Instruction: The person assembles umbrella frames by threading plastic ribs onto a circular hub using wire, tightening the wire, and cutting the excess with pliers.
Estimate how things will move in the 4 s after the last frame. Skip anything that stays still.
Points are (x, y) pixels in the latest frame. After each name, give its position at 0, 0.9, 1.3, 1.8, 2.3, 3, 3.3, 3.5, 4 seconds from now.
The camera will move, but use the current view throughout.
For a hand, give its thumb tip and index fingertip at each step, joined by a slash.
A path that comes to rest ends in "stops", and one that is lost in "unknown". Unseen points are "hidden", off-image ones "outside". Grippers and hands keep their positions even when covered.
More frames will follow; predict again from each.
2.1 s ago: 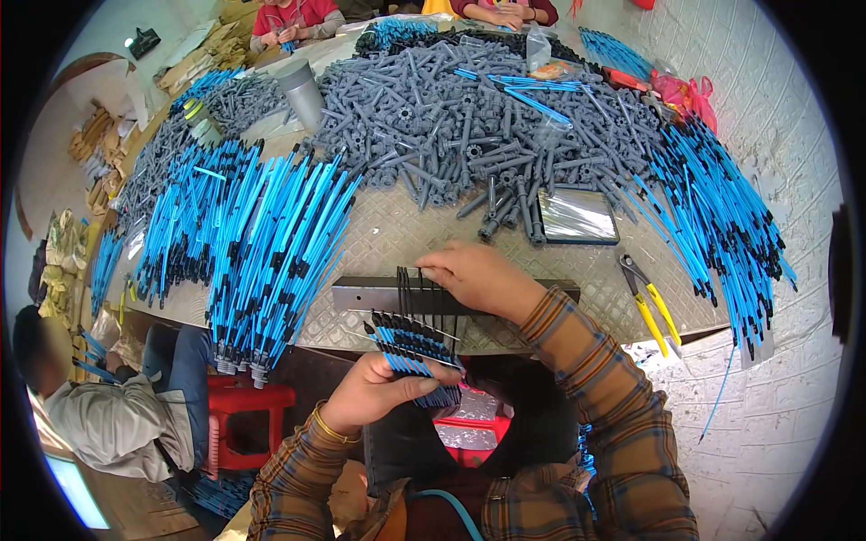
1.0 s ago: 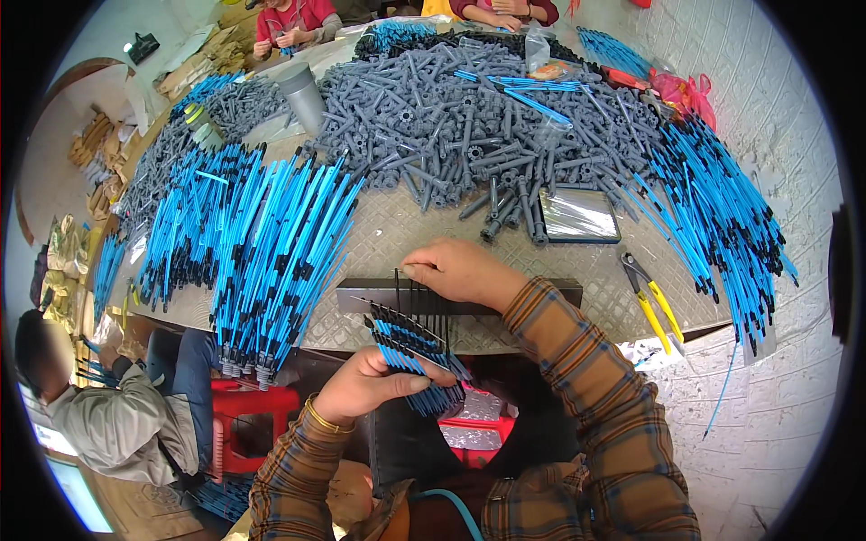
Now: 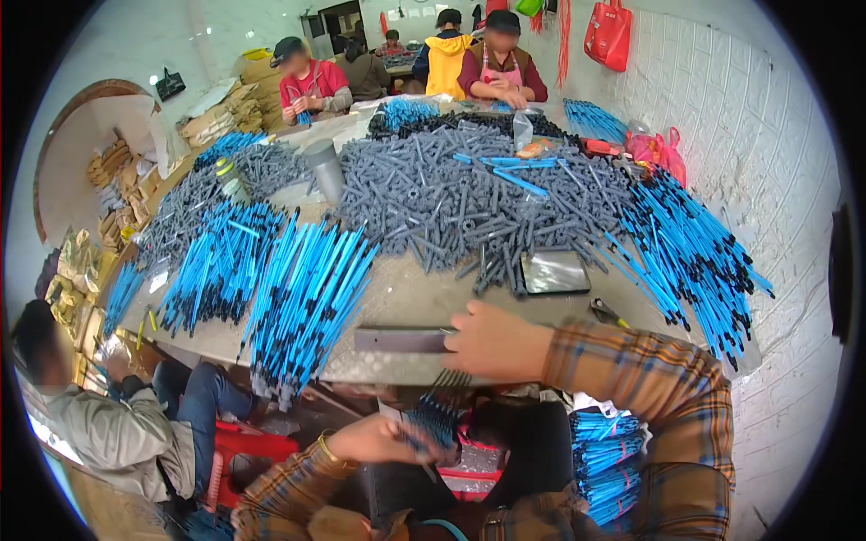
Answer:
bundle of blue and black umbrella ribs threaded on wire: (433, 419) (454, 490) (442, 456) (439, 448) (446, 452) (451, 454) (444, 452) (436, 456) (430, 455)
grey plastic umbrella hub: hidden hidden hidden hidden hidden (452, 233) (413, 366) (393, 399) (384, 407)
left hand: (423, 453)/(441, 446) (464, 503)/(466, 494) (447, 468)/(448, 453) (382, 413)/(372, 390) (463, 239)/(460, 233) (453, 234)/(451, 229) (409, 350)/(419, 343) (384, 389)/(399, 382) (375, 399)/(390, 388)
right hand: (469, 368)/(445, 358) (443, 524)/(432, 493) (429, 476)/(427, 469) (424, 453)/(422, 452) (433, 457)/(430, 455) (438, 455)/(431, 459) (430, 456)/(426, 455) (423, 456)/(418, 456) (415, 453)/(414, 455)

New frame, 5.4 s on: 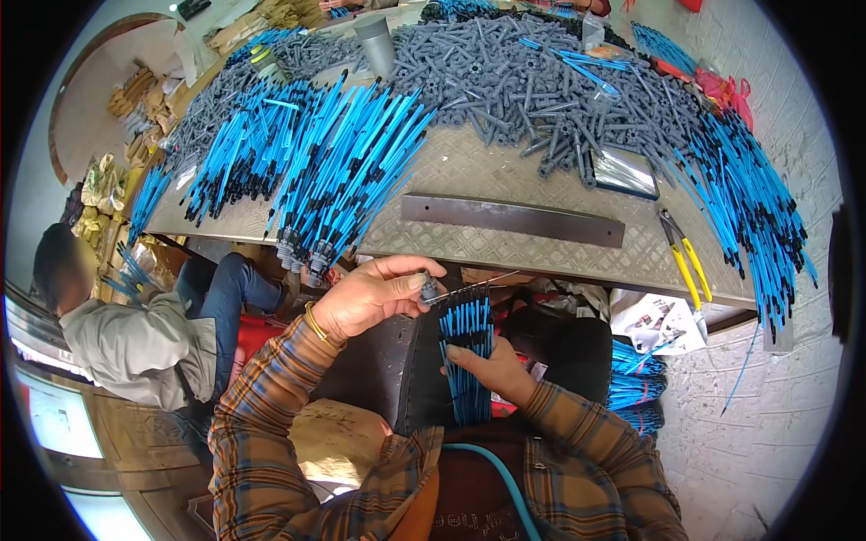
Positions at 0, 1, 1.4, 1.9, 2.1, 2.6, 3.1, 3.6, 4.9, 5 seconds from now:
bundle of blue and black umbrella ribs threaded on wire: (467, 352) (469, 358) (465, 360) (468, 359) (469, 360) (467, 364) (465, 363) (472, 363) (483, 363) (482, 362)
grey plastic umbrella hub: (428, 289) (434, 287) (433, 298) (441, 294) (445, 295) (445, 313) (447, 301) (449, 301) (460, 305) (458, 305)
left hand: (420, 278)/(440, 271) (438, 312)/(442, 283) (432, 318)/(439, 284) (441, 318)/(447, 283) (449, 319)/(454, 282) (446, 334)/(459, 308) (446, 326)/(449, 303) (453, 324)/(462, 293) (470, 332)/(481, 310) (466, 328)/(477, 308)
right hand: (449, 353)/(448, 349) (450, 351)/(448, 354) (453, 348)/(446, 358) (457, 344)/(448, 352) (458, 344)/(448, 355) (459, 353)/(442, 366) (455, 348)/(446, 365) (476, 352)/(472, 337) (477, 360)/(472, 351) (475, 360)/(477, 353)

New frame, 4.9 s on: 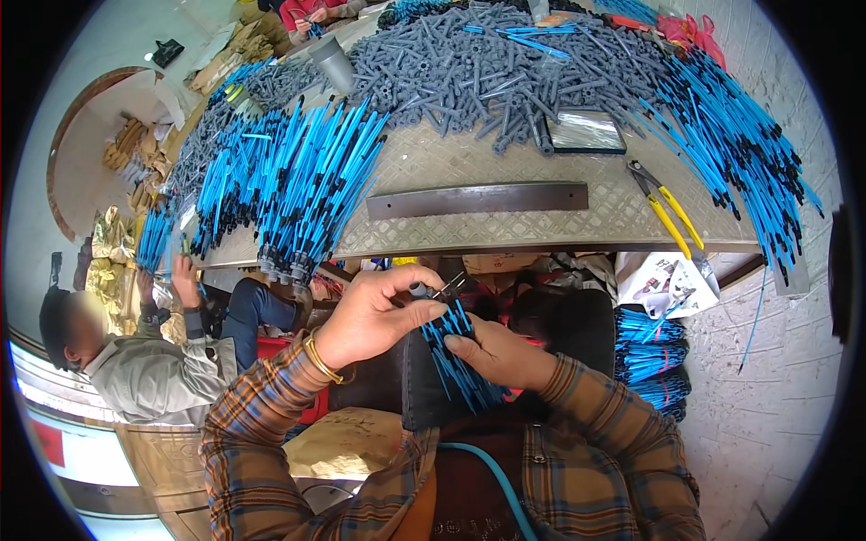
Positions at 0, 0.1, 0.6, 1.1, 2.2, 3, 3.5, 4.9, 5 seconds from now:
bundle of blue and black umbrella ribs threaded on wire: (456, 345) (455, 345) (456, 350) (455, 351) (460, 357) (481, 365) (474, 374) (494, 343) (493, 332)
grey plastic umbrella hub: (421, 291) (419, 291) (421, 293) (424, 293) (424, 295) (448, 314) (448, 321) (454, 288) (444, 282)
left hand: (434, 315)/(442, 293) (431, 312)/(439, 292) (429, 315)/(437, 278) (443, 299)/(438, 289) (443, 303)/(447, 297) (481, 317)/(472, 311) (480, 330)/(468, 319) (495, 301)/(484, 289) (495, 298)/(484, 287)
right hand: (448, 342)/(451, 335) (447, 343)/(457, 337) (458, 336)/(463, 342) (457, 337)/(471, 337) (453, 336)/(456, 327) (523, 334)/(522, 321) (474, 319)/(480, 308) (571, 272)/(567, 267) (587, 274)/(584, 268)

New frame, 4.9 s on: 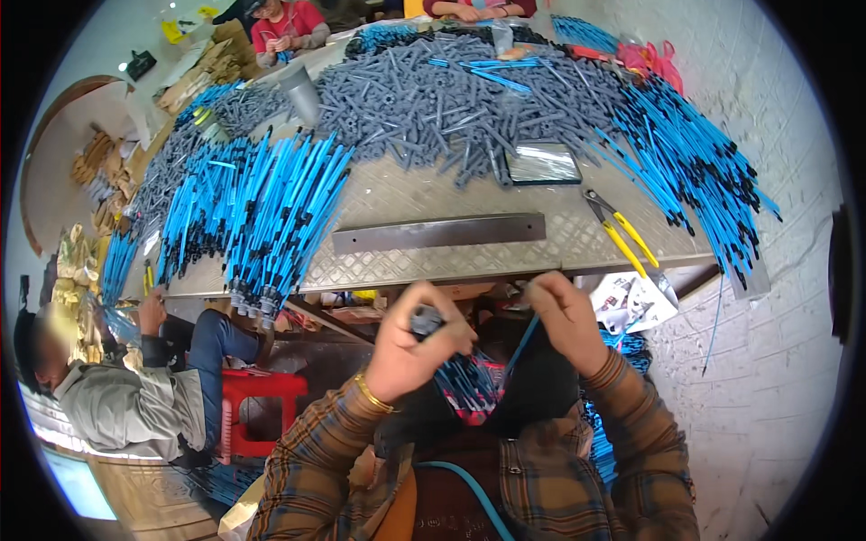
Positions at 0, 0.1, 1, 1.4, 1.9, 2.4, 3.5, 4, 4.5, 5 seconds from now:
bundle of blue and black umbrella ribs threaded on wire: (464, 372) (464, 362) (463, 374) (466, 387) (463, 397) (458, 395) (462, 406) stops
grey plastic umbrella hub: (425, 322) (415, 316) (452, 360) (454, 371) (450, 387) (448, 384) (452, 395) stops
yellow-handled pliers: (617, 226) (617, 226) (544, 317) (515, 343) (513, 373) (511, 385) (513, 417) (518, 414) (520, 402) (518, 397)
left hand: (464, 332)/(453, 322) (464, 330)/(453, 320) (476, 365)/(467, 355) (476, 376)/(467, 364) (473, 403)/(465, 381) (482, 413)/(478, 382) (477, 425)/(482, 389) (482, 428)/(486, 383) (484, 424)/(491, 390) (483, 418)/(489, 390)
right hand: (534, 302)/(530, 296) (549, 302)/(545, 296) (570, 334)/(572, 318) (544, 354)/(532, 337) (549, 393)/(541, 381) (544, 423)/(520, 392) (542, 438)/(518, 430) (538, 435)/(521, 446) (546, 416)/(541, 433) (542, 416)/(531, 426)

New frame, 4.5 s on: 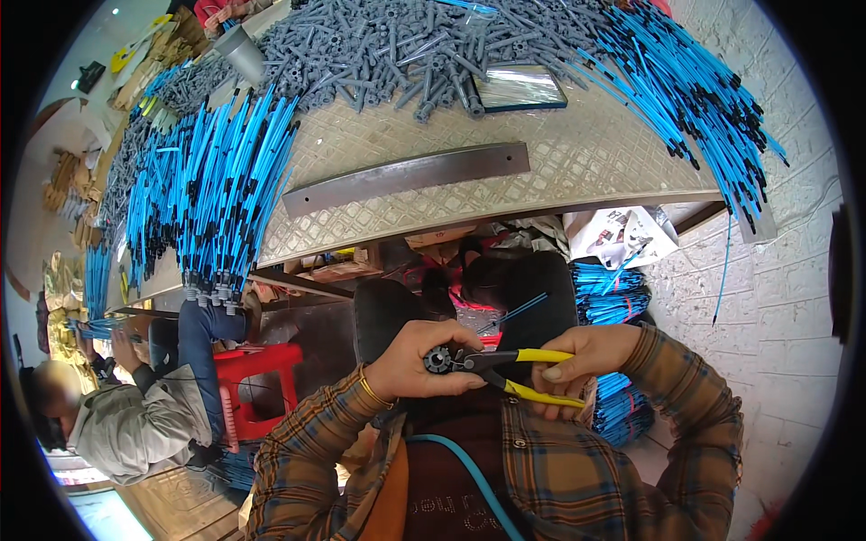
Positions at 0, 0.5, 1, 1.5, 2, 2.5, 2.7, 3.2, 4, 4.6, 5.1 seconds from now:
grey plastic umbrella hub: (437, 360) (435, 358) (433, 359) (431, 355) (412, 338) (411, 345) (413, 348) (405, 342) (397, 345) (416, 354) (423, 358)
yellow-handled pliers: (511, 371) (509, 366) (509, 369) (507, 369) (495, 335) (494, 349) (498, 354) (488, 339) (460, 324) (451, 333) (505, 367)
left hand: (475, 390)/(479, 351) (473, 384)/(476, 351) (475, 380)/(475, 348) (472, 376)/(471, 350) (447, 342)/(450, 309) (417, 353)/(448, 313) (410, 361)/(449, 317) (400, 348)/(445, 302) (446, 369)/(435, 342) (452, 371)/(447, 344) (457, 374)/(448, 357)
right hand: (544, 376)/(540, 394) (540, 378)/(528, 386) (540, 379)/(530, 391) (534, 386)/(526, 387) (518, 366)/(533, 342) (522, 382)/(536, 359) (526, 384)/(541, 360) (529, 363)/(529, 339) (459, 353)/(456, 334) (473, 375)/(465, 354) (534, 395)/(540, 387)

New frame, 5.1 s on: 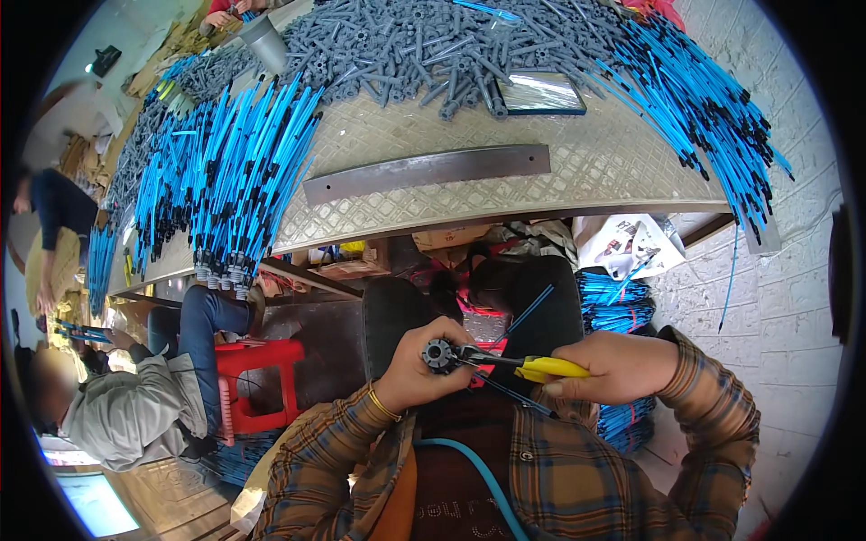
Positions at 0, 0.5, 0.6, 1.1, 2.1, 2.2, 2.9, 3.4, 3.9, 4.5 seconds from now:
bundle of blue and black umbrella ribs threaded on wire: (474, 376) (472, 373) (471, 370) (463, 368) (457, 368) (452, 363) (466, 348) (467, 352) stops
grey plastic umbrella hub: (437, 353) (432, 350) (435, 348) (431, 341) (438, 353) (433, 347) (453, 332) (449, 317) (455, 313) (460, 319)
yellow-handled pliers: (521, 364) (513, 360) (505, 365) (515, 349) (510, 384) (506, 377) (525, 372) (520, 352) (529, 337) (533, 345)
left hand: (471, 370)/(463, 352) (469, 368)/(462, 349) (470, 367)/(463, 347) (466, 367)/(464, 345) (472, 393)/(476, 355) (472, 389)/(475, 351) (485, 368)/(489, 331) (486, 359)/(487, 321) (491, 354)/(487, 318) (493, 361)/(495, 318)
right hand: (551, 391)/(554, 385) (531, 382)/(532, 382) (504, 386)/(500, 392) (533, 377)/(526, 356) (540, 400)/(510, 401) (535, 399)/(510, 387) (563, 396)/(520, 381) (557, 389)/(532, 337) (552, 387)/(525, 362) (546, 380)/(528, 358)

